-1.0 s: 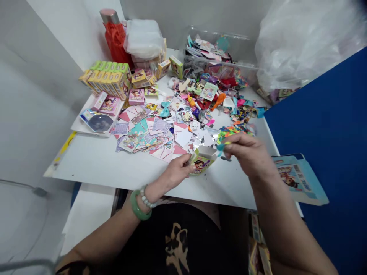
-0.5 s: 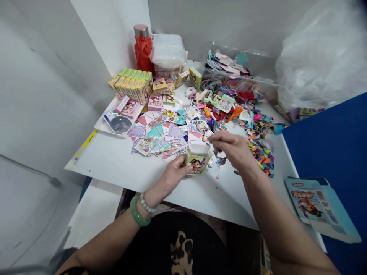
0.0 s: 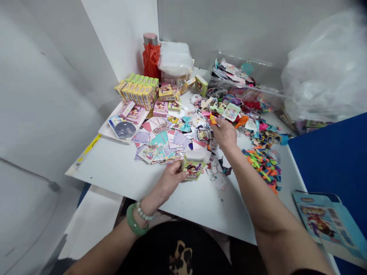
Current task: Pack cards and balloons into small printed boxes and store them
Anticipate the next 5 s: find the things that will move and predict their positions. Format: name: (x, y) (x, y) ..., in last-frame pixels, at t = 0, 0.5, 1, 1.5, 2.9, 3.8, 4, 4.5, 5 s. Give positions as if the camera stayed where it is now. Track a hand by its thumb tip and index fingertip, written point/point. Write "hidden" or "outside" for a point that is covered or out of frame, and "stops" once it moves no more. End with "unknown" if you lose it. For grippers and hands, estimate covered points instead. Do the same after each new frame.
green printed box: (194, 167) (190, 167) (202, 192) (203, 193) (206, 246) (207, 243) (206, 240) hidden hidden
small orange toy: (213, 120) (210, 153) hidden hidden hidden hidden hidden hidden hidden
left hand: (193, 173)/(191, 166) (188, 174)/(187, 168) (203, 195)/(201, 185) (203, 202)/(202, 189) unknown
right hand: (211, 127)/(210, 125) (211, 153)/(209, 149) (210, 188)/(197, 188) (214, 195)/(209, 194) (210, 230)/(203, 222) (216, 232)/(212, 234) (216, 238)/(205, 230) unknown

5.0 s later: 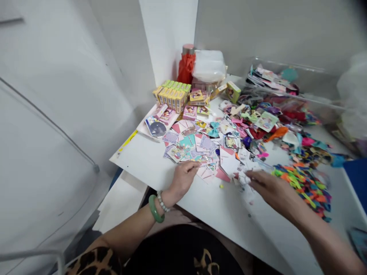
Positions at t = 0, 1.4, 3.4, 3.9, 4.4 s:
yellow printed box: (218, 91) (216, 93) (193, 111) stops
left hand: (197, 169)/(202, 169) (185, 164)/(191, 164) (187, 159)/(191, 160) stops
right hand: (246, 181)/(242, 176) (220, 90)/(224, 82) unknown

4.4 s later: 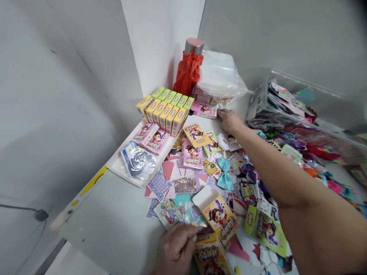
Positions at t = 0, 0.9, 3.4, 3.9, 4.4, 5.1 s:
pink printed box: (204, 110) (204, 110) (204, 110) (199, 109) (206, 119) (217, 134)
portrait photo card: hidden hidden (226, 136) (231, 167) stops
right hand: (222, 121)/(215, 115) (220, 118)/(216, 112) (229, 129)/(232, 132) (201, 117)/(202, 108) unknown

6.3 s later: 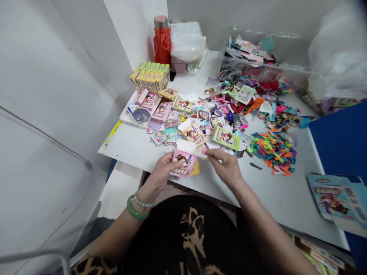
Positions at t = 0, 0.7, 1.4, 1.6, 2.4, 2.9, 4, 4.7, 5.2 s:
pink printed box: (183, 162) (183, 164) (184, 168) (175, 165) (182, 158) (201, 170) (192, 157) (222, 170) (225, 177)
portrait photo card: (203, 115) (203, 116) (203, 119) (204, 120) (204, 120) (204, 120) (202, 117) (235, 156) hidden
left hand: (187, 162)/(184, 159) (188, 167)/(185, 161) (183, 167)/(187, 162) (175, 164)/(178, 160) (184, 157)/(183, 153) (203, 169)/(204, 166) (192, 156)/(193, 153) (224, 170)/(220, 167) (228, 177)/(224, 174)
right hand: (209, 156)/(203, 157) (207, 125)/(201, 117) (185, 123)/(181, 123) (175, 127)/(172, 125) (216, 111)/(217, 109) (215, 148)/(209, 153) (202, 121)/(203, 118) (243, 154)/(238, 157) (255, 171)/(245, 169)

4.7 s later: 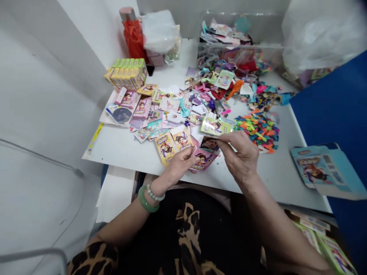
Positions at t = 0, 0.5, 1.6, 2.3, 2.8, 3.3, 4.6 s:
pink printed box: (203, 159) (209, 166) (215, 160) (215, 160) (205, 167) (201, 162) (189, 159)
teal card: hidden hidden (218, 153) (216, 155) (205, 162) (202, 157) (191, 152)
small trinket: hidden hidden hidden hidden hidden (224, 121) (211, 112)
left hand: (203, 158)/(203, 156) (210, 165)/(209, 162) (215, 160)/(215, 157) (210, 163)/(212, 156) (202, 169)/(201, 163) (197, 165)/(197, 160) (188, 161)/(188, 153)
right hand: (219, 140)/(215, 144) (237, 155)/(228, 154) (245, 146)/(248, 146) (232, 149)/(231, 148) (232, 123)/(227, 119) (223, 129)/(223, 123) (207, 115)/(207, 114)

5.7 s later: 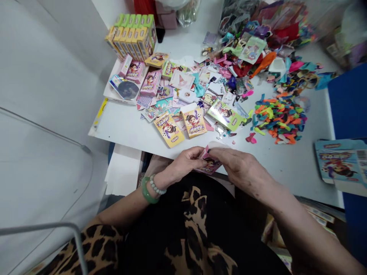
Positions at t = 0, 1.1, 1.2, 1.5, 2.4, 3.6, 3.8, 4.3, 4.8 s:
green printed box: (225, 115) (225, 115) (225, 115) (225, 115) (225, 115) (223, 113) (219, 109) (207, 133) (207, 146)
pink printed box: (209, 162) (203, 175) (207, 177) (209, 180) (215, 179) hidden hidden hidden hidden
left hand: (212, 164)/(210, 157) (207, 165)/(209, 165) (209, 161)/(210, 163) (213, 166)/(215, 167) (219, 169)/(214, 169) (198, 153)/(203, 155) (194, 151)/(198, 151) (194, 120)/(208, 123) (201, 151)/(203, 142)

